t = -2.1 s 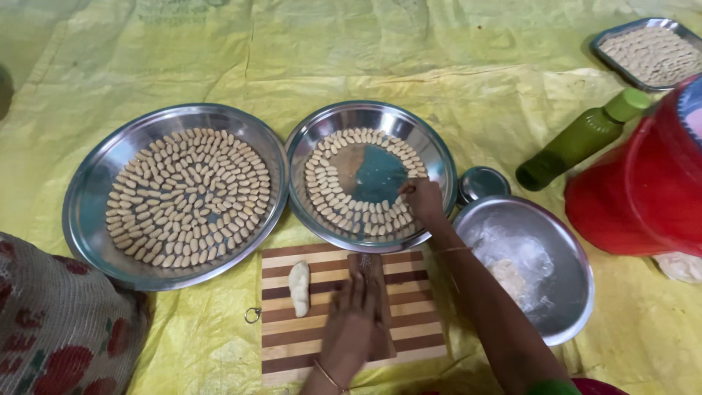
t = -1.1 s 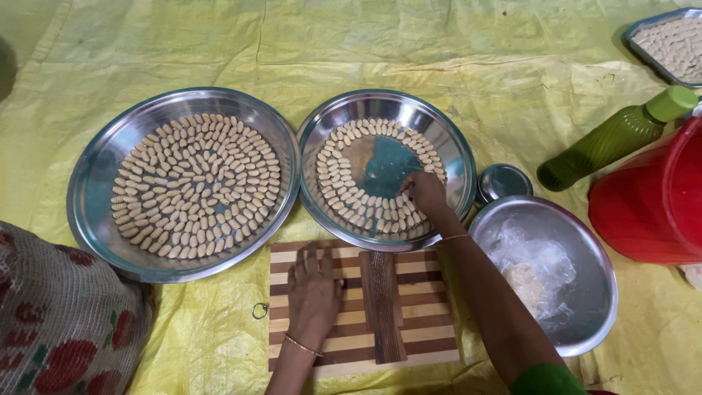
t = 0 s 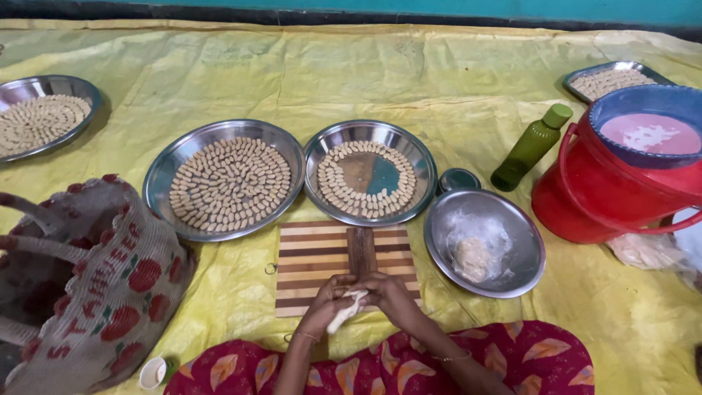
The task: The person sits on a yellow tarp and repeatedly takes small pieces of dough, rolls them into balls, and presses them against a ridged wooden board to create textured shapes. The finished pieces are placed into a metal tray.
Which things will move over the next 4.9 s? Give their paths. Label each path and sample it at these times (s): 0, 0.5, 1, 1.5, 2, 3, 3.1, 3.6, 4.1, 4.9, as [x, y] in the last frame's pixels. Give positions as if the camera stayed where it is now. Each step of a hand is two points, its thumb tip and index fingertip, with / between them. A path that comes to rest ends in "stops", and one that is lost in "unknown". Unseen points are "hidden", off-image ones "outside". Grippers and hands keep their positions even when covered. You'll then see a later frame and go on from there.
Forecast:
elongated lump of dough: [347, 311] [344, 313] [345, 309] [346, 293] [345, 294] [316, 270] stops
left hand: [354, 301]/[355, 281] [356, 304]/[359, 296] [356, 300]/[358, 297] [356, 292]/[356, 284] [350, 285]/[353, 286] [346, 248]/[344, 238] [358, 244]/[363, 234] [382, 229]/[395, 216] [399, 221]/[389, 199] [388, 223]/[391, 207]
right hand: [358, 302]/[350, 291] [369, 294]/[360, 296] [364, 291]/[354, 290] [370, 289]/[362, 289] [361, 285]/[356, 282] [364, 275]/[367, 272] [365, 278]/[362, 271] [416, 243]/[404, 216] [466, 232]/[434, 197] [459, 232]/[430, 199]

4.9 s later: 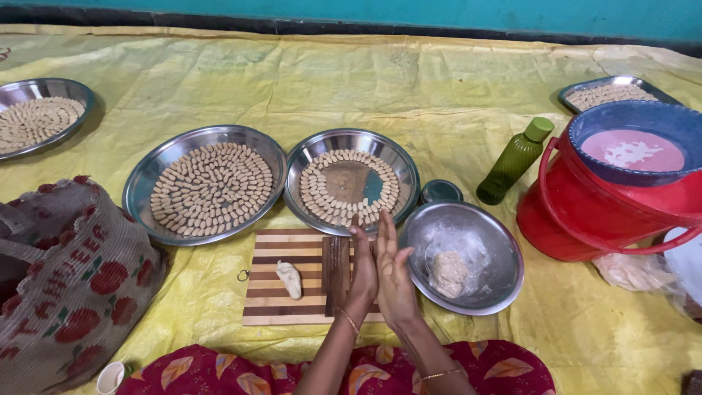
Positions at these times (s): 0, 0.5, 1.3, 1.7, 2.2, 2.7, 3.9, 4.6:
small dough piece: hidden hidden [364, 276] [364, 272] [362, 276] [341, 264] [336, 254] [341, 253]
left hand: [353, 232]/[363, 217] [307, 230]/[317, 218] [354, 308]/[349, 286] [354, 308]/[351, 290] [347, 306]/[350, 292] [347, 302]/[349, 287] [340, 309]/[349, 286] [349, 313]/[354, 295]
right hand: [415, 243]/[392, 209] [358, 266]/[342, 254] [363, 279]/[362, 273] [364, 273]/[365, 276] [361, 276]/[360, 274] [337, 269]/[340, 264] [344, 244]/[345, 243] [342, 255]/[347, 251]

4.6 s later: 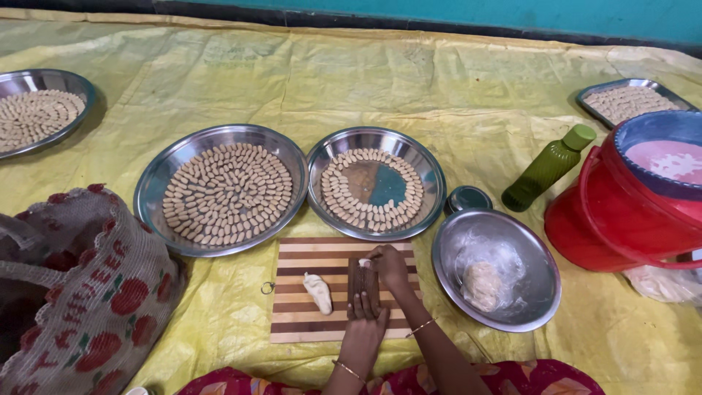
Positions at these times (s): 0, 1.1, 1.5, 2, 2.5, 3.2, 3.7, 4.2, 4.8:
elongated lump of dough: [318, 293] [318, 293] [318, 293] [318, 293] [328, 292] [344, 297] [352, 331] [347, 323] [339, 317]
small dough piece: [364, 262] [399, 197] hidden hidden hidden hidden hidden hidden hidden
left hand: [376, 325]/[380, 307] [312, 263]/[312, 252] [312, 262]/[312, 251] [307, 266]/[305, 260] [323, 272]/[302, 271] [344, 293]/[321, 252] [354, 318]/[363, 306] [357, 316]/[359, 314] [352, 312]/[352, 311]
right hand: [365, 264]/[370, 260] [402, 194]/[396, 193] [400, 196]/[399, 193] [421, 234]/[416, 229] [377, 245]/[372, 233] [354, 296]/[343, 280] [359, 324]/[353, 315] [365, 312]/[358, 312] [354, 311]/[350, 306]

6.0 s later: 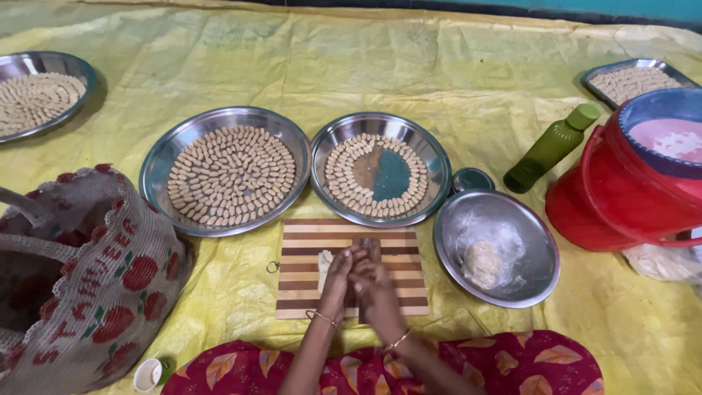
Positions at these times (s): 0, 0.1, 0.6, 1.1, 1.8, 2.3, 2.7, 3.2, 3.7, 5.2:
small dough piece: hidden hidden hidden hidden hidden hidden hidden [378, 268] [397, 266] [379, 280]
left hand: [349, 254]/[360, 248] [348, 255]/[356, 241] [383, 252]/[392, 247] [417, 250]/[384, 228] [411, 243]/[393, 221] [380, 230]/[357, 225] [375, 229]/[367, 222] [344, 239]/[383, 224] [338, 251]/[367, 240] [378, 286]/[378, 274]
right hand: [356, 289]/[352, 283] [356, 296]/[348, 289] [438, 272]/[409, 231] [476, 256]/[435, 219] [472, 254]/[432, 217] [458, 259]/[421, 224] [454, 262]/[416, 227] [388, 281]/[379, 250] [408, 264]/[399, 260] [387, 279]/[384, 275]

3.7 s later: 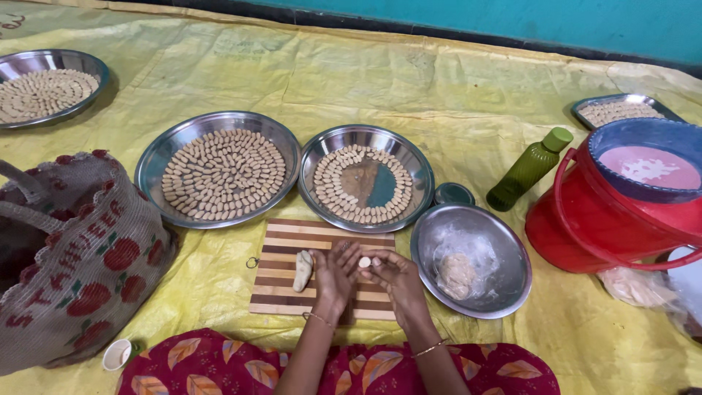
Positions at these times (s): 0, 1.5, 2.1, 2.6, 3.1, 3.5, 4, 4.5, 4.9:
small dough piece: [364, 262] [354, 280] [263, 281] [317, 274] [337, 277] [270, 283] [291, 276] [349, 282] [348, 284]
left hand: [313, 248]/[344, 240] [352, 286]/[353, 275] [270, 285]/[260, 277] [313, 283]/[314, 274] [335, 282]/[337, 274] [271, 288]/[267, 283] [295, 286]/[291, 273] [347, 283]/[351, 276] [347, 285]/[349, 278]
right hand: [375, 261]/[367, 257] [361, 280]/[359, 275] [301, 279]/[299, 276] [329, 272]/[321, 261] [367, 274]/[360, 258] [316, 291]/[300, 278] [335, 273]/[326, 269] [356, 280]/[358, 274] [354, 286]/[354, 282]

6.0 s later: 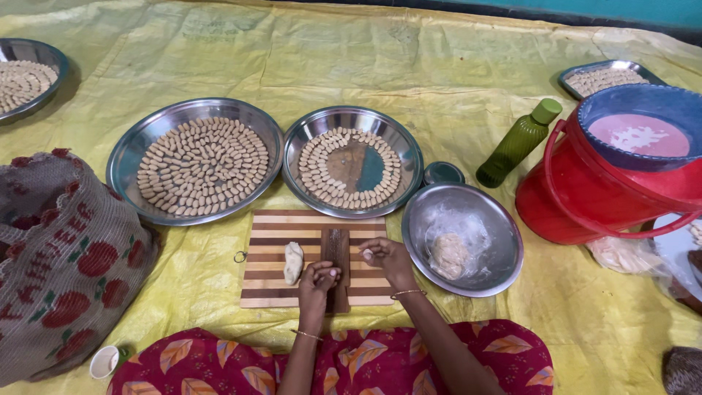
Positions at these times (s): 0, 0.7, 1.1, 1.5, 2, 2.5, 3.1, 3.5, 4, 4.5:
small dough piece: [367, 253] [375, 250] [376, 248] [375, 249] [379, 245] stops
left hand: [334, 271]/[332, 264] [335, 274]/[334, 265] [335, 273]/[333, 264] [336, 272]/[334, 265] [347, 283]/[344, 274] [356, 318]/[359, 275] [354, 312]/[354, 273] [344, 306]/[352, 275] [353, 311]/[359, 275] [345, 301]/[361, 279]
right hand: [364, 256]/[362, 248] [372, 251]/[369, 245] [375, 244]/[372, 246] [372, 246]/[373, 245] [376, 246]/[374, 240] [378, 248]/[378, 241] [379, 245]/[379, 240] stops

